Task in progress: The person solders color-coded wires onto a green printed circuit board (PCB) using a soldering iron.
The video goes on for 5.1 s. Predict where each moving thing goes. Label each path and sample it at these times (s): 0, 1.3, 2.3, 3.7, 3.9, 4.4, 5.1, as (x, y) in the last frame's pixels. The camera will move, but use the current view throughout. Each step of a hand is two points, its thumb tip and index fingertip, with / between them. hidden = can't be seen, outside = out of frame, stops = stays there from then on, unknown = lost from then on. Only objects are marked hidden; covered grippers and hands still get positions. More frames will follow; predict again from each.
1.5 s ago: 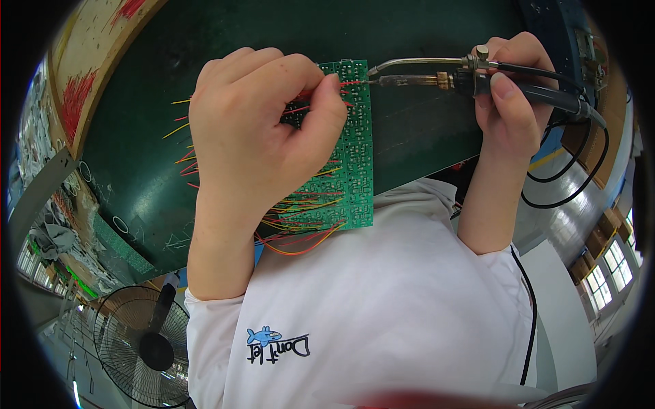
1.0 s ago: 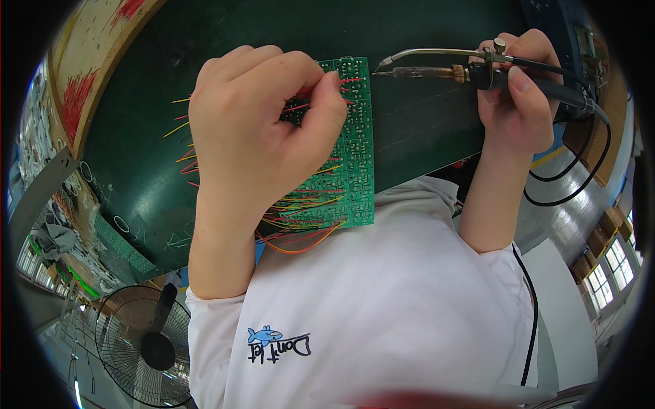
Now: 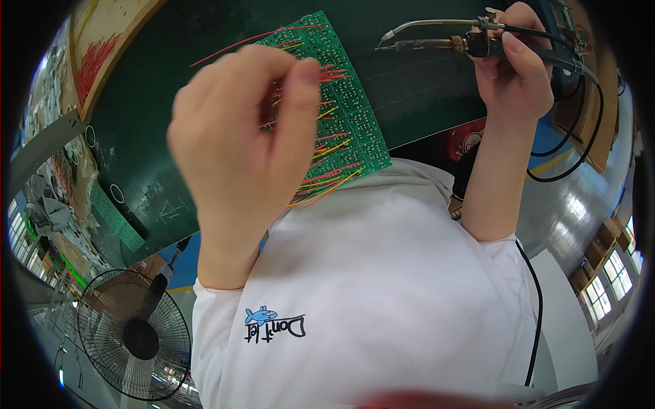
soldering iron with solder feed tube: (479, 44) (453, 50) (460, 48) (478, 48) (483, 80) (488, 89) (480, 98)
green circuit board: (321, 107) (335, 106) (335, 106) (331, 107) (330, 57) stops
bunch of red wires: (321, 75) (304, 75) (302, 75) (331, 90) (327, 97) (359, 93) (355, 95)
left hand: (301, 61)/(290, 72) (320, 62)/(311, 71) (318, 63)/(310, 72) (321, 78)/(307, 83) (340, 81)/(329, 86) (345, 91)/(332, 96) (341, 92)/(330, 97)
right hand: (510, 38)/(510, 32) (487, 50)/(479, 33) (490, 46)/(481, 31) (515, 51)/(509, 46) (510, 82)/(509, 67) (512, 92)/(514, 74) (510, 102)/(506, 78)

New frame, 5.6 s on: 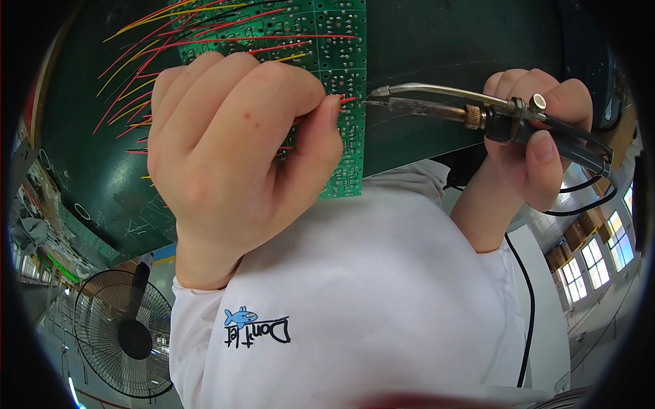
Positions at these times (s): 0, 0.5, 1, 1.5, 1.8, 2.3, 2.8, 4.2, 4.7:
soldering iron with solder feed tube: (501, 125) (495, 121) (511, 114) (520, 121) (500, 151) (483, 148) (472, 150) (487, 165) (468, 171)
bunch of red wires: (341, 102) (344, 100) (341, 88) (118, 51) (300, 103) (296, 100) (298, 102) (218, 153) (335, 122)
left hand: (319, 90)/(307, 105) (321, 90)/(309, 104) (317, 81)/(310, 98) (78, 113)/(79, 111) (332, 145)/(305, 152) (321, 129)/(308, 143) (318, 126)/(308, 141) (258, 206)/(243, 209) (318, 170)/(311, 187)
right hand: (538, 152)/(539, 113) (529, 140)/(533, 107) (551, 139)/(552, 109) (555, 146)/(553, 124) (532, 167)/(532, 151) (515, 165)/(518, 147) (499, 166)/(506, 140) (525, 182)/(523, 165) (499, 183)/(506, 169)

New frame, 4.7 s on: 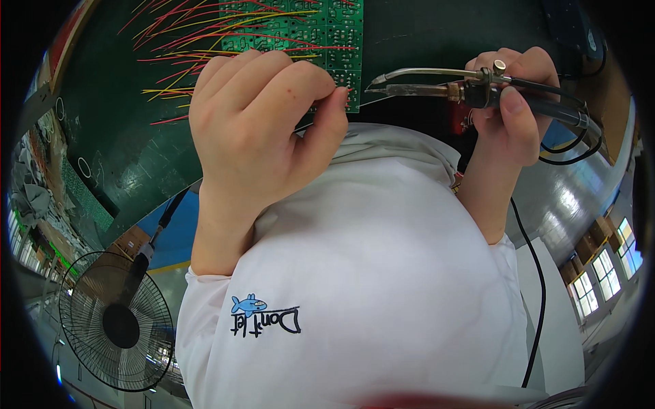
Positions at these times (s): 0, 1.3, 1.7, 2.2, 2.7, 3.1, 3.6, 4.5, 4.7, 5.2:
soldering iron with solder feed tube: (478, 93) (486, 61) (507, 44) (503, 33) (497, 30) (494, 29) (496, 23) (500, 28) (501, 18) (490, 108)
bunch of red wires: (346, 92) (338, 91) outside hidden hidden hidden hidden hidden hidden hidden
right hand: (509, 96)/(513, 87) (526, 68)/(520, 58) (538, 49)/(532, 42) (525, 33)/(519, 30) (518, 32)/(516, 31) (519, 28)/(515, 28) (521, 24)/(518, 25) (523, 33)/(522, 26) (525, 33)/(523, 26) (513, 105)/(514, 98)

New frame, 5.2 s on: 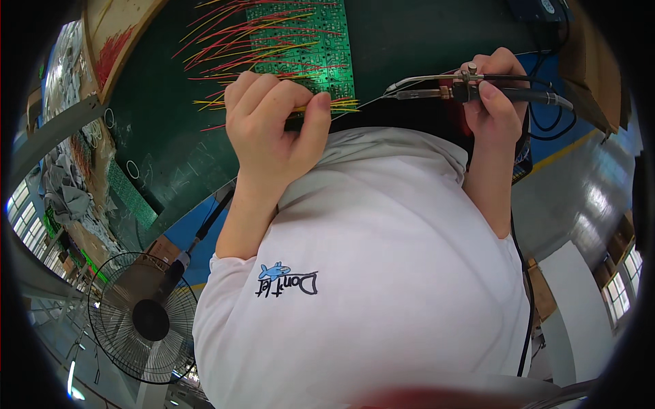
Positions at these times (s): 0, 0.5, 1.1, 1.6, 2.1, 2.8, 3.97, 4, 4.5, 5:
soldering iron with solder feed tube: (464, 92) (444, 95) (438, 96) (434, 94) (449, 90) (433, 95) (453, 74) (453, 74) (444, 67) (436, 68)
bunch of yellow wires: (302, 108) (306, 110) (303, 113) (304, 112) (304, 112) hidden (301, 86) (302, 84) (293, 85) (294, 87)
right hand: (481, 84)/(484, 79) (461, 89)/(469, 82) (460, 94)/(464, 82) (456, 95)/(460, 84) (475, 92)/(476, 82) (457, 97)/(460, 82) (481, 75)/(478, 62) (481, 74)/(477, 63) (471, 65)/(471, 55) (464, 69)/(462, 54)

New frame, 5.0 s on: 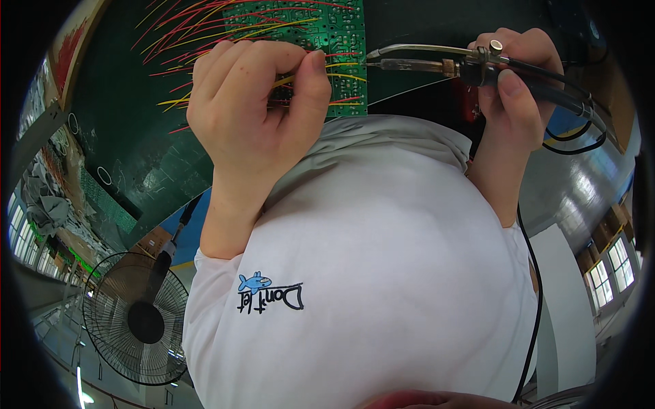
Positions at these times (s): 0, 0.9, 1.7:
soldering iron with solder feed tube: (473, 71) (491, 68) (502, 50)
bunch of yellow wires: (287, 80) (291, 78) (261, 32)
left hand: (311, 55)/(301, 68) (316, 52)/(304, 65) (299, 3)/(273, 21)
right hand: (508, 82)/(506, 61) (527, 86)/(523, 67) (538, 68)/(533, 47)

